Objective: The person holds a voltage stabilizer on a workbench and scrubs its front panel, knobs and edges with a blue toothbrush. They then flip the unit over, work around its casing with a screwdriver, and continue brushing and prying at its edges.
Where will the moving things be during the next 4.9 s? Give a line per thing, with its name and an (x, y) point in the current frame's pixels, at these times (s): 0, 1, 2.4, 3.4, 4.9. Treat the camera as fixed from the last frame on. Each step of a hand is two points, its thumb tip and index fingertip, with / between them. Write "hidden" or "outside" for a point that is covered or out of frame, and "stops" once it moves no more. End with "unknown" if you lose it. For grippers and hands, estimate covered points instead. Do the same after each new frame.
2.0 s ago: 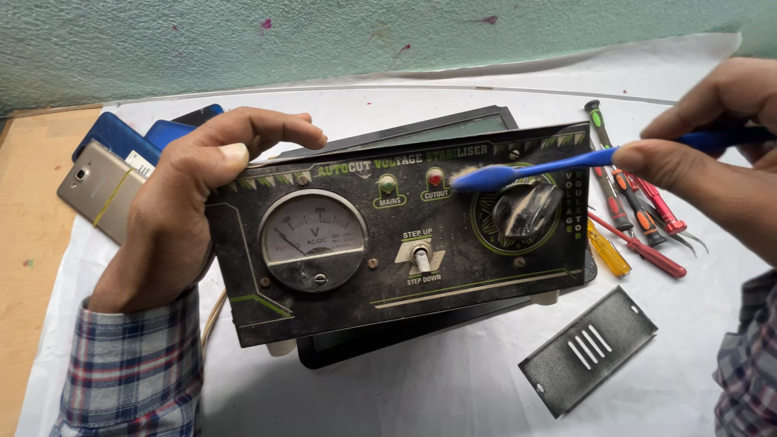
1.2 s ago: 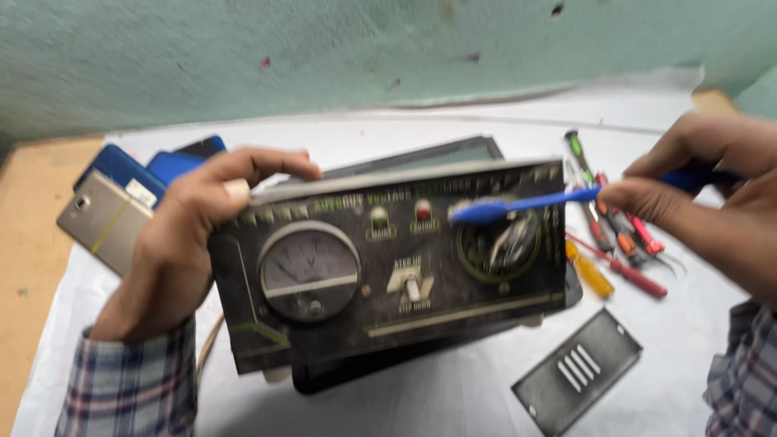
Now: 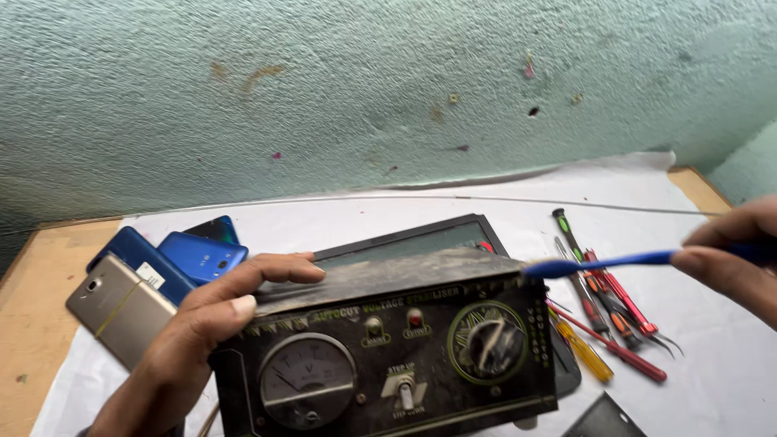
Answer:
black voltage stabilizer: (386, 348) (453, 369) (512, 335) (509, 372) (502, 350)
blue toothbrush: (656, 257) (641, 267) (563, 252) (515, 301) (504, 296)
left hand: (237, 312)/(309, 278) (310, 309)/(365, 282) (359, 254)/(414, 224) (359, 284)/(399, 241) (344, 268)/(381, 213)
right hand: (672, 257)/(688, 247) (674, 285)/(689, 263) (591, 265)/(594, 250) (564, 327)/(562, 304) (544, 330)/(531, 311)

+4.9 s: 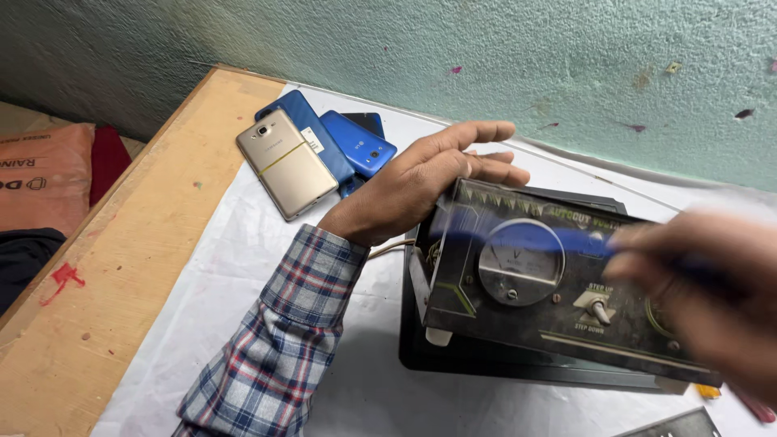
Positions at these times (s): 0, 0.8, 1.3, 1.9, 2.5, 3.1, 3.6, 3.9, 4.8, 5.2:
black voltage stabilizer: (573, 279) (579, 291) (575, 284) (571, 283) (563, 279) (561, 288) (551, 298) (552, 302) (551, 299) (543, 309)
blue toothbrush: (589, 243) (570, 326) (576, 367) (614, 375) (558, 372) (727, 353) (710, 383) (739, 340) (714, 326) (644, 344)
left hand: (462, 161)/(505, 131) (460, 163)/(499, 142) (483, 183)/(510, 176) (476, 181)/(510, 188) (465, 180)/(502, 191) (463, 186)/(503, 195) (453, 198)/(495, 184) (452, 205)/(501, 149) (487, 294)/(479, 216) (545, 365)/(500, 220)
right hand: (617, 282)/(610, 263) (603, 332)/(604, 309) (599, 385)/(610, 357) (619, 391)/(632, 372) (588, 405)/(591, 390) (708, 396)/(702, 369) (746, 399)/(726, 375) (753, 359)/(765, 335) (722, 347)/(726, 318) (680, 364)/(681, 327)

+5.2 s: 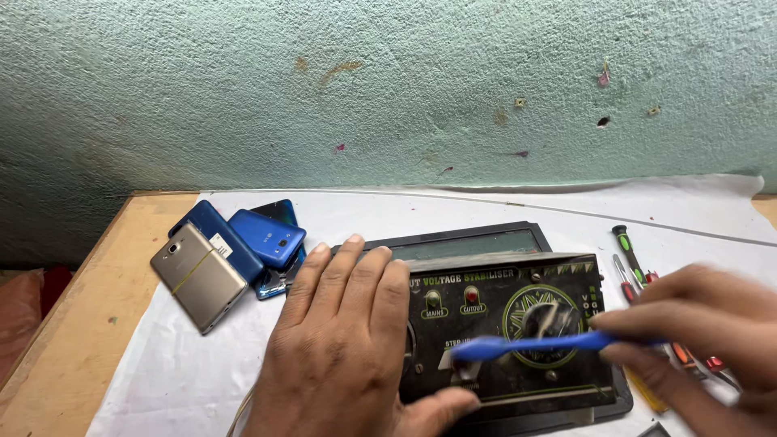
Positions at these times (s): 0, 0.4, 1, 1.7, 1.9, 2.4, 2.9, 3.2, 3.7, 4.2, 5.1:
black voltage stabilizer: (452, 340) (452, 344) (454, 362) (455, 364) (456, 363) (458, 368) stops
blue toothbrush: (583, 341) (627, 311) (569, 365) (611, 356) (565, 347) (548, 349) (575, 345) (524, 315) (527, 274) (525, 307) (550, 325)
left hand: (471, 398)/(390, 264) (462, 393)/(392, 272) (435, 320)/(403, 282) (428, 309)/(405, 275) (429, 311)/(406, 276) (404, 324)/(405, 283) (405, 328)/(407, 280) (394, 328)/(404, 275) (396, 332)/(404, 278) (390, 338)/(402, 286) (376, 339)/(395, 284)
right hand: (619, 352)/(609, 315) (660, 333)/(661, 297) (613, 380)/(618, 343) (611, 354)/(613, 311) (616, 364)/(626, 335) (610, 364)/(607, 345) (609, 358)/(614, 324) (548, 305)/(548, 290) (512, 276)/(535, 246) (532, 285)/(549, 270) (571, 326)/(563, 292)

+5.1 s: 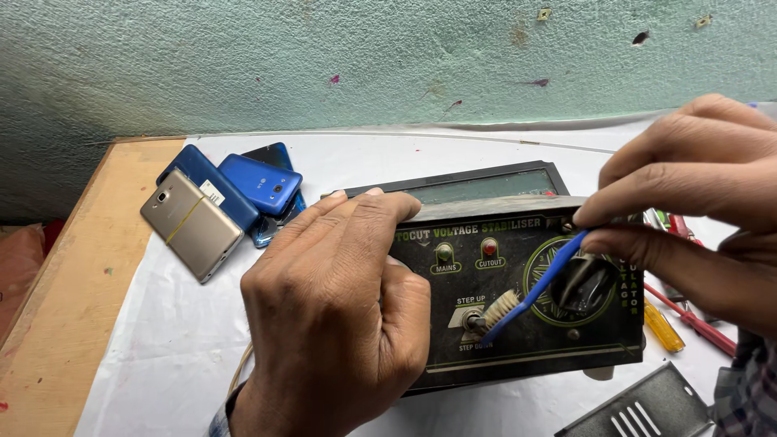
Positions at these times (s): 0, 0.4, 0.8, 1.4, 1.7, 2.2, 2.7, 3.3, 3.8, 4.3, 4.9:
blue toothbrush: (568, 250) (572, 251) (549, 266) (554, 259) (577, 247) (576, 245) (562, 265) (567, 254) (563, 258) (613, 226) (639, 197)
right hand: (591, 251)/(585, 215) (569, 253)/(566, 214) (576, 266)/(569, 232) (580, 265)/(576, 233) (601, 248)/(601, 207) (608, 242)/(607, 207) (599, 262)/(597, 219) (595, 259)/(586, 212) (595, 258)/(587, 215) (630, 240)/(638, 194) (642, 217)/(660, 205)

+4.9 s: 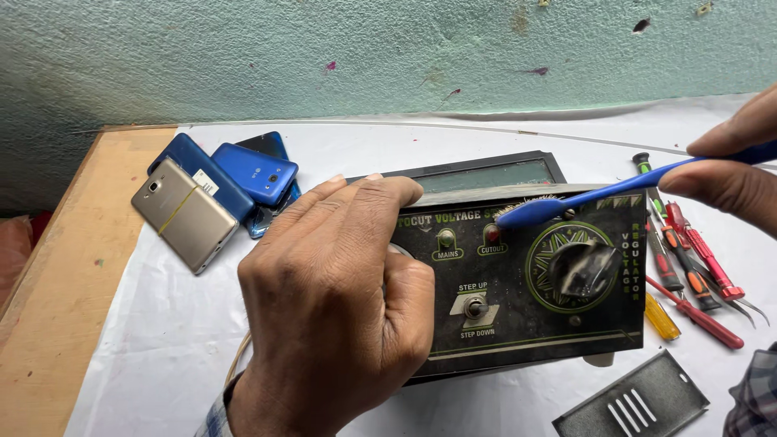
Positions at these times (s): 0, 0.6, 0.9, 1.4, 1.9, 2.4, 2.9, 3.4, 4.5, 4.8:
blue toothbrush: (637, 183) (608, 196) (592, 182) (602, 186) (552, 202) (562, 199) (588, 198) (588, 193) (602, 190) (553, 199)
right hand: (640, 203)/(658, 191) (601, 211)/(629, 172) (608, 198)/(634, 162) (611, 191)/(631, 165) (577, 217)/(598, 193) (591, 215)/(616, 191) (595, 211)/(621, 186) (598, 206)/(626, 183) (603, 201)/(631, 172) (595, 217)/(626, 196)

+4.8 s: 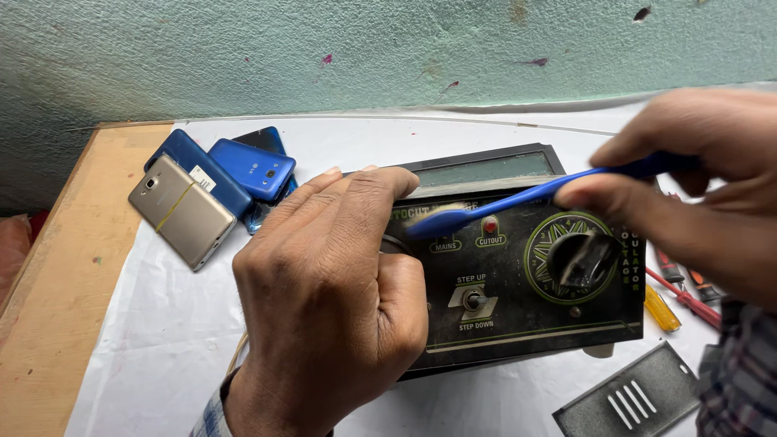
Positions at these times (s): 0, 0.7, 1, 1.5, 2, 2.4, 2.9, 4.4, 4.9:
blue toothbrush: (552, 189) (565, 192) (573, 184) (571, 212) (602, 200) (622, 195) (635, 188) (577, 180) (681, 177)
left hand: (378, 252)/(404, 177) (374, 251)/(400, 179) (376, 251)/(402, 177) (376, 251)/(402, 177) (376, 250)/(401, 179) (373, 250)/(401, 180) (380, 242)/(399, 180) (401, 242)/(404, 192) (401, 243)/(404, 193)
right hand: (595, 207)/(625, 185) (582, 205)/(613, 181) (592, 194)/(611, 177) (597, 218)/(612, 204) (628, 205)/(641, 188) (665, 207)/(684, 184) (664, 198)/(691, 195) (609, 200)/(646, 179) (685, 183)/(707, 186)

